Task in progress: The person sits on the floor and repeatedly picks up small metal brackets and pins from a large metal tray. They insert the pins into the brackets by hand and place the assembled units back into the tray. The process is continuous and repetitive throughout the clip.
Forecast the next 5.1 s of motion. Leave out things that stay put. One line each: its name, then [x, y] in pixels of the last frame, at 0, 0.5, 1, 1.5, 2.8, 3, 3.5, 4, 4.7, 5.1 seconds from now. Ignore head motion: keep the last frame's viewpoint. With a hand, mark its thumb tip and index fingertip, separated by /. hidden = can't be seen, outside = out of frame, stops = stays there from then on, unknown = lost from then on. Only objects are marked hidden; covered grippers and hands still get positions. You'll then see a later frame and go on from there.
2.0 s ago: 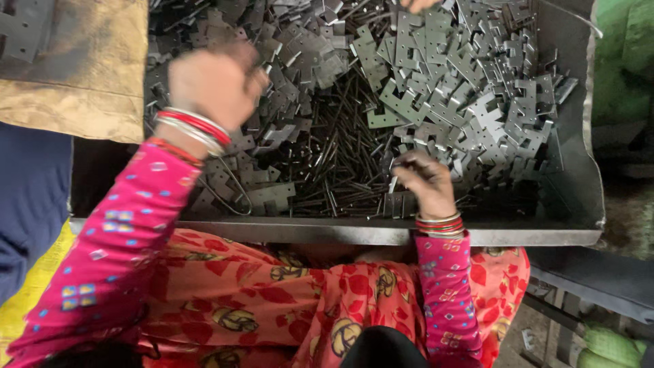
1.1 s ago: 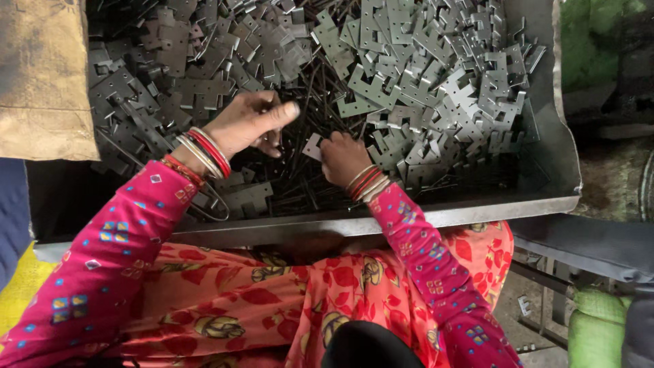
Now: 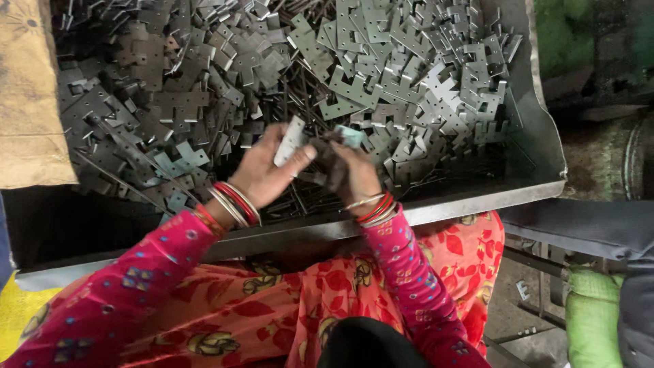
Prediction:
notched steel hinge leaf: [340, 146] [178, 18] hidden hidden hidden hidden hidden hidden hidden hidden
notched steel hinge leaf: [290, 141] [176, 19] hidden hidden hidden hidden hidden hidden hidden hidden
notched steel hinge leaf: hidden hidden [365, 149] [400, 138] [319, 162] [304, 159] hidden hidden hidden hidden
notched steel hinge leaf: hidden hidden hidden [199, 187] [273, 119] [295, 155] hidden hidden hidden hidden
notched steel hinge leaf: hidden hidden hidden hidden hidden hidden [383, 120] [375, 113] [352, 114] [306, 111]
notched steel hinge leaf: hidden hidden hidden hidden hidden hidden hidden hidden [167, 113] [236, 117]
left hand: [305, 158]/[292, 134] [148, 84]/[139, 56] outside [248, 194]/[243, 176] [279, 149]/[275, 125] [300, 168]/[296, 145] unknown
right hand: [337, 144]/[320, 138] [346, 151]/[365, 134] [354, 153]/[366, 145] [435, 123]/[394, 124] [321, 149]/[320, 128] [306, 152]/[307, 128] [384, 126]/[409, 117] [373, 112]/[383, 105] [326, 108]/[329, 112] [307, 118]/[314, 114]

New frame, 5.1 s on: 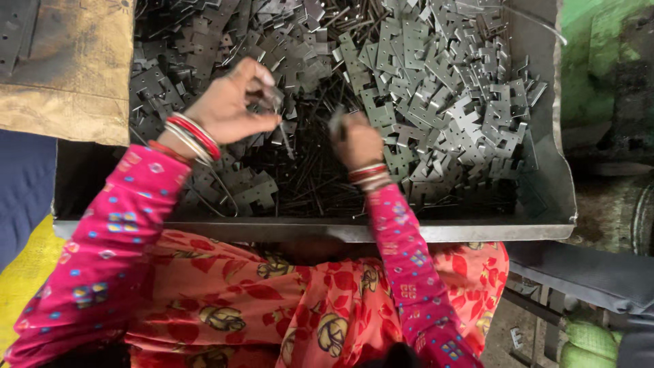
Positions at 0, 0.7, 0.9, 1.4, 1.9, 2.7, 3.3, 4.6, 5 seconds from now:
notched steel hinge leaf: [337, 123] [326, 152] [249, 62] hidden hidden hidden hidden hidden hidden
notched steel hinge leaf: [278, 118] [316, 149] [247, 62] hidden hidden hidden hidden hidden hidden
notched steel hinge leaf: hidden hidden [373, 120] [371, 114] [410, 125] [448, 154] [339, 129] [238, 13] hidden
notched steel hinge leaf: hidden hidden hidden hidden hidden [269, 106] [314, 123] [236, 16] hidden
left hand: [274, 122]/[266, 86] [313, 157]/[319, 131] [227, 97]/[227, 83] [32, 26]/[6, 11] [266, 142]/[266, 130] [289, 143]/[296, 120] [315, 112]/[316, 98] [212, 67]/[194, 8] outside
right hand: [336, 129]/[344, 126] [335, 143]/[324, 137] [366, 141]/[375, 126] [384, 139]/[385, 121] [418, 125]/[422, 123] [488, 145]/[450, 128] [339, 140]/[348, 134] [360, 162]/[379, 144] [362, 161]/[382, 145]

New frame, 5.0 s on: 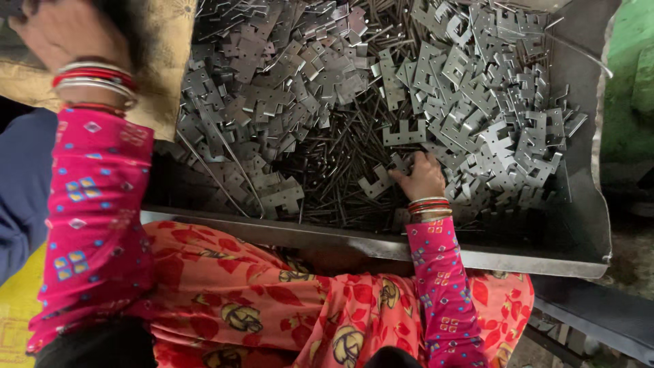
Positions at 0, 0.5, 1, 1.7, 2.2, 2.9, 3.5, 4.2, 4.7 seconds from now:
notched steel hinge leaf: [404, 164] [409, 157] [401, 154] [449, 144] [373, 165] outside hidden hidden hidden
notched steel hinge leaf: hidden hidden [303, 167] [339, 93] [366, 164] outside hidden hidden hidden
notched steel hinge leaf: hidden hidden hidden hidden hidden hidden [289, 161] [352, 207] [355, 204]
thin steel hinge pin: hidden hidden hidden [395, 148] [376, 149] hidden hidden hidden hidden
left hand: [70, 8]/[73, 6] [305, 180]/[303, 176] [306, 152]/[305, 145] [336, 93]/[322, 48] [372, 175]/[362, 145] [103, 8]/outside [245, 146]/[246, 145] [312, 212]/[310, 210] [317, 212]/[315, 214]
right hand: [391, 173]/[413, 160] [429, 154]/[438, 147] [382, 154]/[390, 148] [430, 139]/[432, 139] [386, 153]/[375, 144] [315, 222]/[327, 204] [318, 222]/[333, 209] [324, 228]/[328, 218] [329, 223]/[329, 216]

